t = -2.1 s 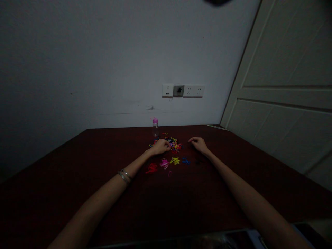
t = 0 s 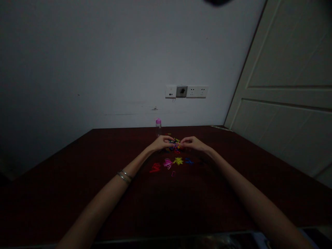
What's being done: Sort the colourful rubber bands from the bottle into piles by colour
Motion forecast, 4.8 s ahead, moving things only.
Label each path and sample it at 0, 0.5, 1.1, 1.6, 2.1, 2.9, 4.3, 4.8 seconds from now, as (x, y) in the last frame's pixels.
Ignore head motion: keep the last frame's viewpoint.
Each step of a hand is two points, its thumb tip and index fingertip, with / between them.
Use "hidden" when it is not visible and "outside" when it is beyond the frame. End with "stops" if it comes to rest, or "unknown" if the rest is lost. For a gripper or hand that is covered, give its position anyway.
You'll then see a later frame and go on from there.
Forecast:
pink rubber band: (176, 144) (176, 145) (170, 157) (170, 158) (171, 159) hidden hidden hidden
yellow rubber band: (179, 144) (178, 145) (180, 155) hidden hidden hidden hidden hidden
red rubber band: hidden hidden hidden hidden hidden hidden (184, 147) (169, 153)
left hand: (174, 146)/(174, 142) (176, 147)/(176, 147) (169, 158)/(171, 157) (169, 158)/(171, 158) (170, 159)/(171, 160) (165, 144)/(165, 145) (157, 139)/(158, 143) (157, 140)/(158, 143)
right hand: (181, 145)/(180, 146) (179, 147)/(178, 147) (184, 156)/(182, 156) (181, 154)/(177, 155) (176, 158)/(174, 163) (191, 148)/(186, 148) (185, 147)/(186, 147) (170, 153)/(171, 154)

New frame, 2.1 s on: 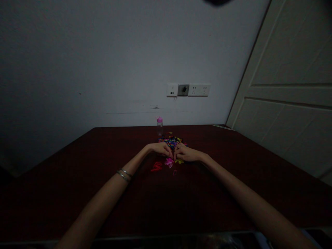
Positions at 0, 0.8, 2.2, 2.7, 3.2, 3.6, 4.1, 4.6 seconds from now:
red rubber band: hidden hidden (185, 146) (170, 152) (163, 159) hidden hidden hidden
black rubber band: hidden hidden hidden hidden hidden hidden (186, 147) (200, 151)
left hand: (171, 157)/(172, 159) (166, 143)/(166, 144) (158, 138)/(159, 142) (158, 138)/(159, 142) (158, 139)/(159, 142) (157, 138)/(158, 142) (158, 133)/(159, 136) (163, 131)/(163, 135)
right hand: (177, 157)/(175, 162) (192, 148)/(188, 147) (187, 146)/(187, 147) (172, 152)/(173, 152) (167, 159)/(166, 157) (189, 147)/(188, 147) (187, 148)/(187, 148) (202, 150)/(201, 151)

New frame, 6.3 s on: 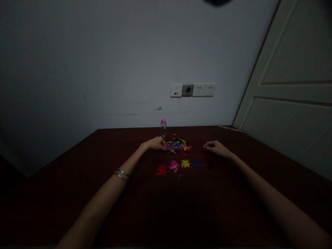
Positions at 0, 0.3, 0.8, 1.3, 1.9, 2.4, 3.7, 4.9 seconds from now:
pink rubber band: (165, 149) (169, 151) (174, 163) hidden hidden hidden hidden hidden
red rubber band: hidden hidden hidden hidden (188, 148) (180, 149) hidden hidden
left hand: (164, 150)/(165, 151) (167, 152)/(169, 153) (173, 164)/(175, 165) (173, 150)/(173, 153) (161, 141)/(161, 144) (160, 141)/(161, 144) (159, 141)/(160, 143) (186, 148)/(186, 147)
right hand: (205, 148)/(204, 149) (203, 149)/(201, 149) (189, 153)/(185, 151) (189, 154)/(187, 154) (192, 150)/(189, 149) (182, 150)/(180, 149) (191, 151)/(187, 149) (188, 145)/(186, 142)

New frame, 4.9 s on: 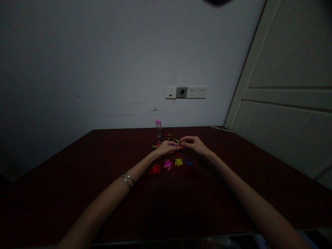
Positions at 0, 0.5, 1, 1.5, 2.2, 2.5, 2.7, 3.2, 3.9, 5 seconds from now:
blue rubber band: (180, 144) (180, 144) (181, 144) (188, 155) hidden hidden hidden hidden hidden hidden
red rubber band: (181, 147) (180, 147) (175, 146) (162, 150) (153, 160) hidden hidden hidden hidden hidden
red rubber band: hidden hidden hidden hidden hidden (181, 151) (177, 148) (154, 164) hidden hidden
left hand: (180, 148)/(180, 147) (181, 150)/(180, 150) (177, 145)/(175, 146) (163, 150)/(163, 150) (152, 159)/(153, 159) (152, 145)/(152, 147) (149, 138)/(149, 141) (148, 139)/(150, 142) (149, 141)/(149, 144) (157, 141)/(158, 143)
right hand: (182, 144)/(180, 142) (181, 146)/(179, 144) (183, 145)/(181, 142) (194, 156)/(189, 154) (186, 156)/(179, 154) (186, 154)/(180, 153) (181, 152)/(177, 150) (160, 165)/(154, 162) (187, 147)/(184, 145) (185, 143)/(184, 144)

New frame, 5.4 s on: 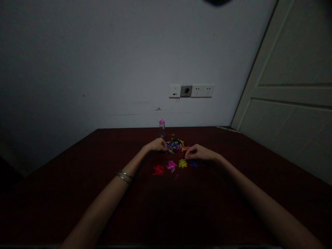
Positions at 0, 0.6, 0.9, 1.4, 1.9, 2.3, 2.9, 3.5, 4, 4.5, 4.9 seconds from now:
blue rubber band: hidden hidden (166, 146) (179, 149) (180, 148) (181, 151) (194, 164) hidden hidden hidden hidden
black rubber band: hidden hidden hidden hidden (181, 149) (184, 147) (200, 147) (205, 159) hidden hidden hidden
left hand: (166, 151)/(166, 151) (164, 151)/(165, 153) (164, 147)/(165, 148) (178, 150)/(178, 151) (179, 150)/(179, 151) (179, 153)/(180, 154) (192, 162)/(194, 163) (181, 147)/(182, 149) (161, 137)/(160, 140) stops
right hand: (187, 159)/(186, 160) (187, 155)/(186, 157) (188, 152)/(186, 152) (181, 158)/(176, 145) (181, 154)/(177, 145) (186, 149)/(183, 142) (202, 148)/(200, 146) (209, 158)/(204, 157) (194, 149)/(193, 148) (189, 149)/(190, 149) (191, 147)/(190, 148)

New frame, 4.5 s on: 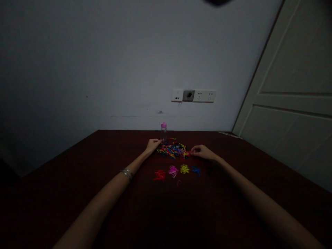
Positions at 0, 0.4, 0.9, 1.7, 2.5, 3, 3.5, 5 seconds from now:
black rubber band: hidden hidden hidden hidden hidden hidden (176, 153) (205, 164)
left hand: (162, 140)/(162, 144) (161, 139)/(161, 143) (160, 140)/(161, 143) (160, 153)/(162, 152) (160, 150)/(161, 151) (163, 151)/(164, 152) (173, 153)/(175, 154) (175, 156)/(176, 156)
right hand: (191, 154)/(191, 154) (193, 152)/(191, 152) (187, 151)/(186, 151) (180, 157)/(179, 159) (187, 152)/(186, 153) (186, 153)/(185, 153) (179, 155)/(177, 154) (210, 164)/(206, 163)

